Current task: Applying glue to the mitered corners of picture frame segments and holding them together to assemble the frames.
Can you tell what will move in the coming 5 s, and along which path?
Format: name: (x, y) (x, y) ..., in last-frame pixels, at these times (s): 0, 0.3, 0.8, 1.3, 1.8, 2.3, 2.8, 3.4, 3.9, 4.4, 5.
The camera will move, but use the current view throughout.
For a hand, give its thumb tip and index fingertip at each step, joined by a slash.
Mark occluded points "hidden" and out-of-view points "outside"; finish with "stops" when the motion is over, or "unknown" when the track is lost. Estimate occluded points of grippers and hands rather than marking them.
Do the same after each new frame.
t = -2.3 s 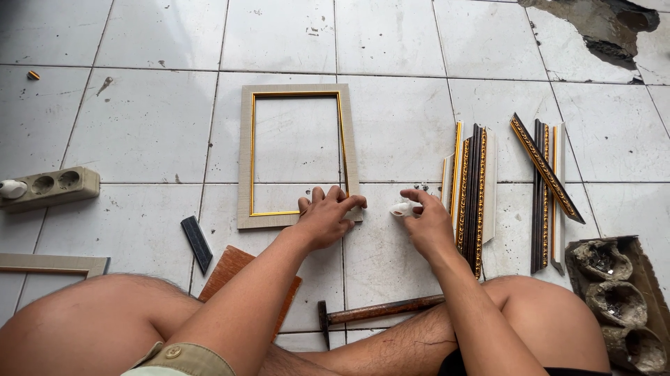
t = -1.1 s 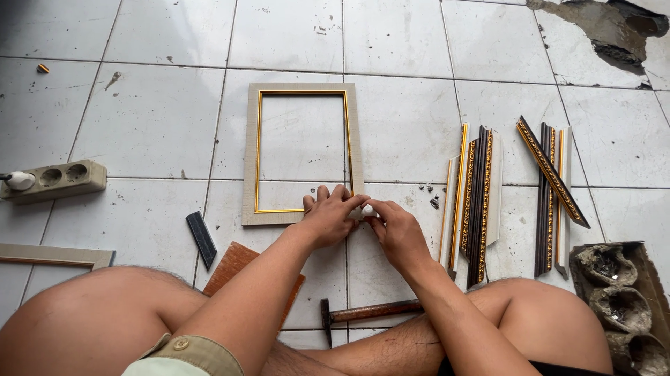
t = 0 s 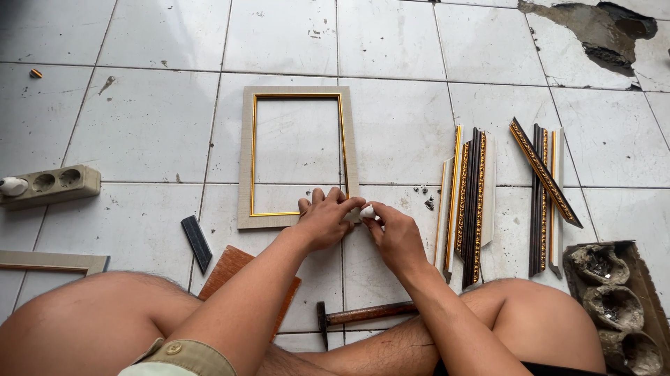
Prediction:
small white glue bottle: (367, 212) (365, 215) (369, 213) (366, 218) (381, 215) (389, 213) stops
right hand: (368, 219)/(364, 208) (367, 222)/(363, 210) (368, 220)/(366, 208) (366, 224)/(365, 210) (378, 222)/(379, 212) (405, 226)/(410, 213) (367, 252)/(365, 218) (365, 250)/(371, 228) (367, 237)/(364, 224) (356, 247)/(364, 268) (355, 250)/(361, 269)

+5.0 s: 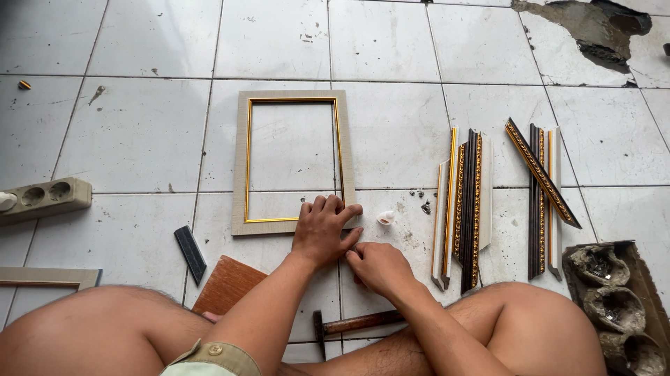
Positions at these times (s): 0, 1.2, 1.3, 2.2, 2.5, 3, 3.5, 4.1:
beige picture frame with gold trim and dark back: (293, 161) (294, 165) (294, 165) (308, 167) (333, 173) (328, 176) (378, 122) (428, 102)
left hand: (357, 227)/(358, 209) (327, 254)/(311, 263) (329, 282)/(317, 280) (288, 235)/(311, 218) (304, 229)/(326, 201) (328, 225)/(308, 220) (340, 203)/(334, 187) (339, 202)/(333, 181)
right hand: (351, 256)/(359, 276) (382, 262)/(391, 292) (377, 265)/(389, 293) (373, 228)/(358, 246) (356, 230)/(354, 250) (370, 217)/(350, 244) (374, 217)/(361, 205) (383, 222)/(374, 213)

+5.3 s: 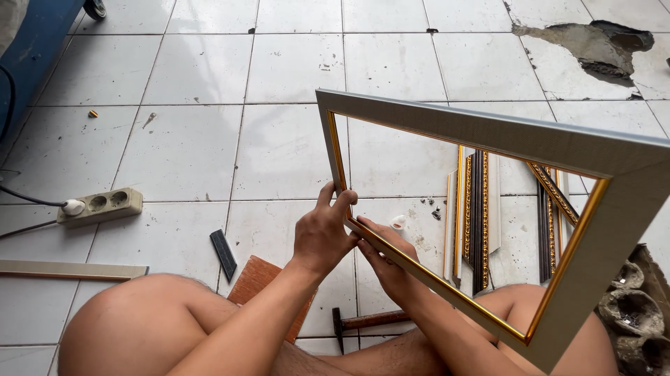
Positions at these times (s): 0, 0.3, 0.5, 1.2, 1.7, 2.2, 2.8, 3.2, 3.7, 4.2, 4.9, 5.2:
beige picture frame with gold trim and dark back: (466, 214) (459, 226) (443, 245) (421, 271) (409, 270) (410, 270) (416, 270) (415, 270) (420, 270) (420, 270) (425, 266) (424, 262)
small white glue bottle: (399, 222) (399, 222) (399, 222) (382, 236) (381, 234) (380, 232) (380, 229) (379, 230) (379, 230) (379, 230) (390, 218) (398, 217)
left hand: (354, 230)/(353, 202) (338, 225)/(345, 206) (340, 233)/(348, 212) (339, 229)/(355, 215) (345, 232)/(357, 215) (345, 233)/(359, 215) (344, 234)/(358, 215) (344, 235)/(357, 216) (345, 236)/(359, 216) (344, 236)/(358, 216) (344, 234)/(353, 213) (344, 232)/(352, 211)
right hand: (360, 235)/(358, 212) (399, 231)/(395, 220) (411, 230)/(417, 208) (373, 246)/(375, 244) (369, 245)/(370, 242) (366, 239)/(368, 238) (368, 238)/(370, 238) (367, 238)/(368, 237) (369, 237)/(370, 239) (369, 238)/(370, 239) (380, 217)/(381, 221) (390, 225)/(388, 213)

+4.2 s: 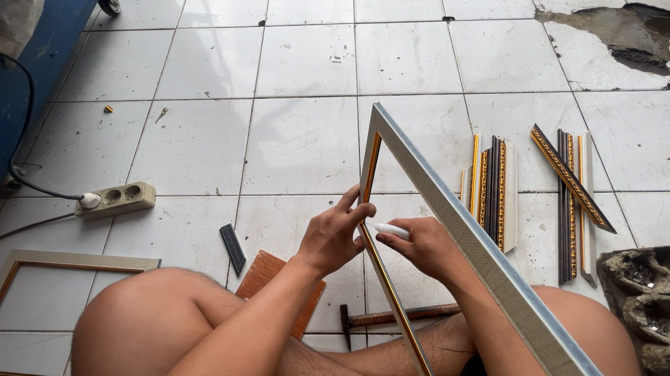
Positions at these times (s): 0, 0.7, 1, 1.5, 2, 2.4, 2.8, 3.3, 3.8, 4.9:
beige picture frame with gold trim and dark back: (434, 272) (439, 268) (439, 263) (441, 259) (419, 163) (454, 123) (435, 125) (429, 130) stops
small white glue bottle: (392, 230) (403, 216) (412, 215) (410, 225) stops
left hand: (356, 235)/(370, 215) (356, 232)/(365, 211) (356, 231)/(364, 210) (356, 229)/(361, 207) (353, 228)/(348, 198) (375, 211)/(343, 178) (361, 187)/(357, 193) (366, 196)/(367, 202) stops
right hand: (382, 238)/(382, 239) (394, 216)/(394, 220) (404, 223)/(402, 211) (429, 230)/(426, 197) (370, 237)/(364, 213) (399, 214)/(391, 200) (422, 205)/(403, 198) (429, 202)/(407, 199) stops

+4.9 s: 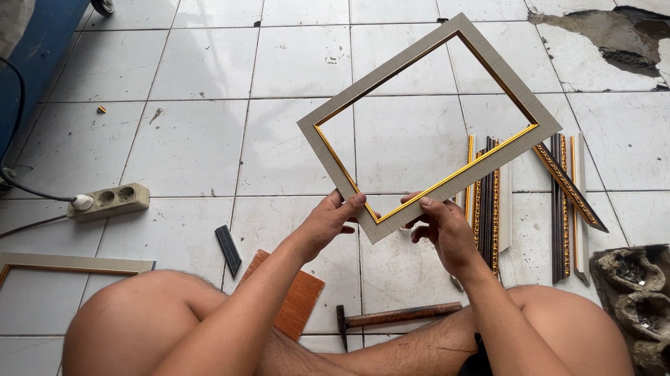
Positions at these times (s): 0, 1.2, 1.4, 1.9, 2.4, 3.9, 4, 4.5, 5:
beige picture frame with gold trim and dark back: (427, 129) (461, 132) (447, 141) (386, 106) (329, 146) (334, 171) stops
small white glue bottle: (407, 226) (407, 226) (407, 226) (407, 226) (407, 226) (387, 247) stops
left hand: (363, 194)/(363, 199) (380, 214)/(378, 207) (377, 233)/(391, 190) (363, 197)/(360, 180) (334, 199)/(329, 189) (338, 212)/(328, 218) stops
right hand: (426, 201)/(406, 198) (410, 197)/(407, 195) (389, 212)/(393, 212) (413, 207)/(409, 185) (400, 229)/(398, 213) (380, 254)/(387, 259) (378, 254)/(386, 259) stops

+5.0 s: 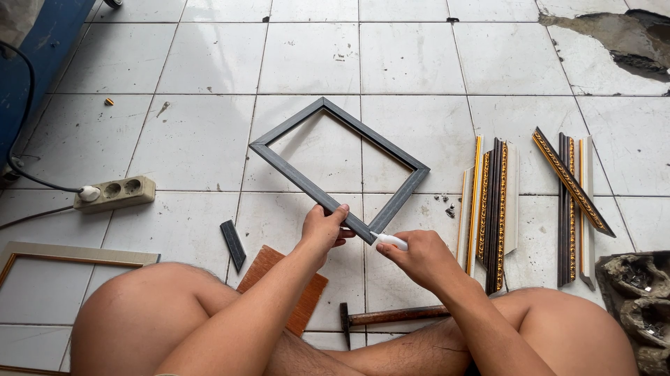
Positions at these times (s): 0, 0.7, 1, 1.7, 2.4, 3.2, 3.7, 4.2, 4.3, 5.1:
small white glue bottle: (390, 241) (392, 242) (393, 246) (393, 247) (422, 209) (424, 217) (425, 223) stops
right hand: (382, 246)/(390, 252) (383, 247)/(392, 256) (383, 251)/(393, 262) (385, 253)/(392, 262) (416, 216)/(416, 213) (413, 216)/(412, 193) (389, 233)/(364, 203) (405, 232)/(382, 204) (400, 227)/(389, 207) (380, 226)/(369, 218)

